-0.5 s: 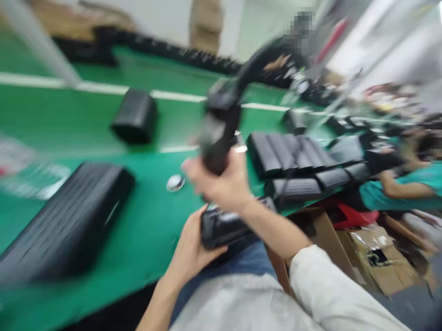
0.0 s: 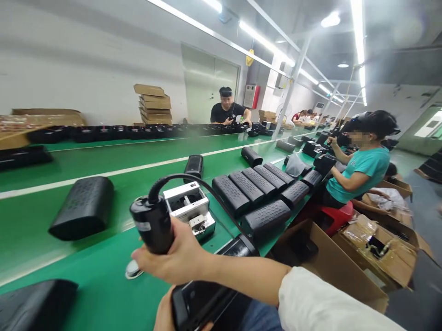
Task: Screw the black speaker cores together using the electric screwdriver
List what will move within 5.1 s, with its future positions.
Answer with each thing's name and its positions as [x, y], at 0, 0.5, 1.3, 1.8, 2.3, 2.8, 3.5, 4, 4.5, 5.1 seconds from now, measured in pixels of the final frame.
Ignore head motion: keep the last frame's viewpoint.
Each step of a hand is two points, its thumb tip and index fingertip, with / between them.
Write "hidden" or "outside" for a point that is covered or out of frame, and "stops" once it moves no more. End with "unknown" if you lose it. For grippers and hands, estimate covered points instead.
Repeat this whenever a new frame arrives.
black electric screwdriver: hidden hidden [212, 182] [197, 216] hidden hidden [208, 173] [230, 194] [237, 195] [238, 197]
black speaker with mesh end: [223, 285] [225, 275] [226, 278] [228, 277] [234, 283] [230, 279] stops

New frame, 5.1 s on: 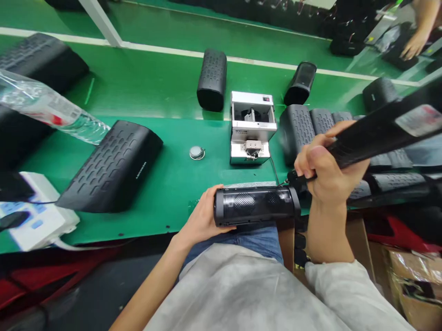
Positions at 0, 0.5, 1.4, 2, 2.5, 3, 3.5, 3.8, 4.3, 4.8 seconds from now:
black electric screwdriver: [373, 136] [422, 46] [338, 37] outside [408, 140] [398, 141] [437, 68] [352, 32] [386, 116] hidden
left hand: [233, 224]/[224, 186] [235, 223]/[224, 183] [235, 222]/[224, 183] [236, 222]/[224, 180] [235, 223]/[225, 184] [235, 222]/[224, 183] [234, 219]/[222, 181] [235, 220]/[222, 181] [239, 220]/[219, 179] [242, 226]/[219, 185]
right hand: [306, 149]/[326, 138] [338, 51]/[360, 45] [282, 57]/[304, 51] [431, 108]/outside [341, 144]/[362, 140] [336, 143]/[352, 140] [390, 46]/[440, 32] [293, 30]/[326, 26] [340, 81]/[375, 76] unknown

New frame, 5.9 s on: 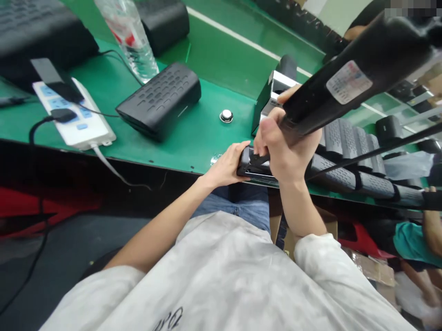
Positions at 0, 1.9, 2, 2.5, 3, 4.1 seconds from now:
black electric screwdriver: hidden [350, 125] [348, 125] [345, 132] [414, 48] [365, 49]
black speaker with mesh end: [259, 166] [269, 164] stops

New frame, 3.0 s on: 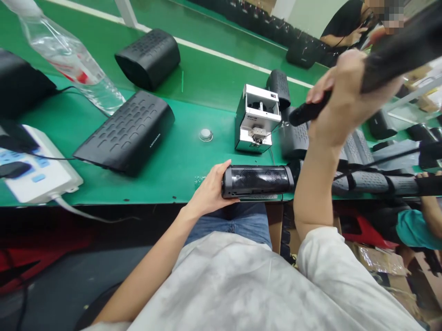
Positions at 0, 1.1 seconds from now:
black electric screwdriver: [376, 69] [330, 62]
right hand: [343, 46]/[321, 43] [301, 47]/[322, 40]

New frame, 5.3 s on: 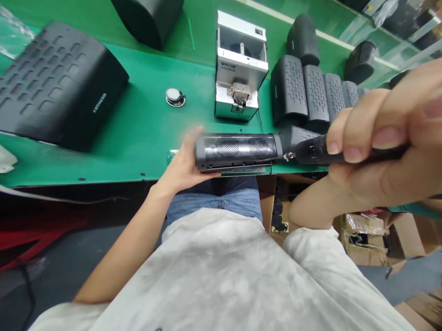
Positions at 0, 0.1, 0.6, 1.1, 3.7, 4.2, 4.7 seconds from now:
black electric screwdriver: [387, 147] [378, 130] [333, 120] hidden [351, 103] [357, 26] outside

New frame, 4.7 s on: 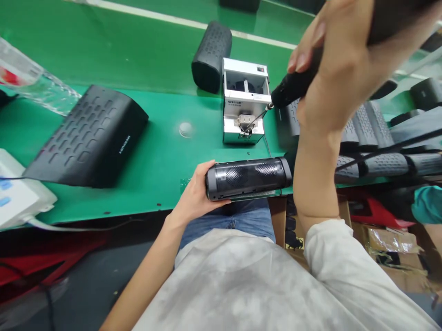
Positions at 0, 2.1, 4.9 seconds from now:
black electric screwdriver: [356, 32] [334, 167] hidden
black speaker with mesh end: [249, 178] [247, 178] [230, 13]
left hand: [229, 200]/[215, 162] [230, 202]/[215, 164] [214, 1]/outside
right hand: outside [296, 156]/[317, 145] unknown

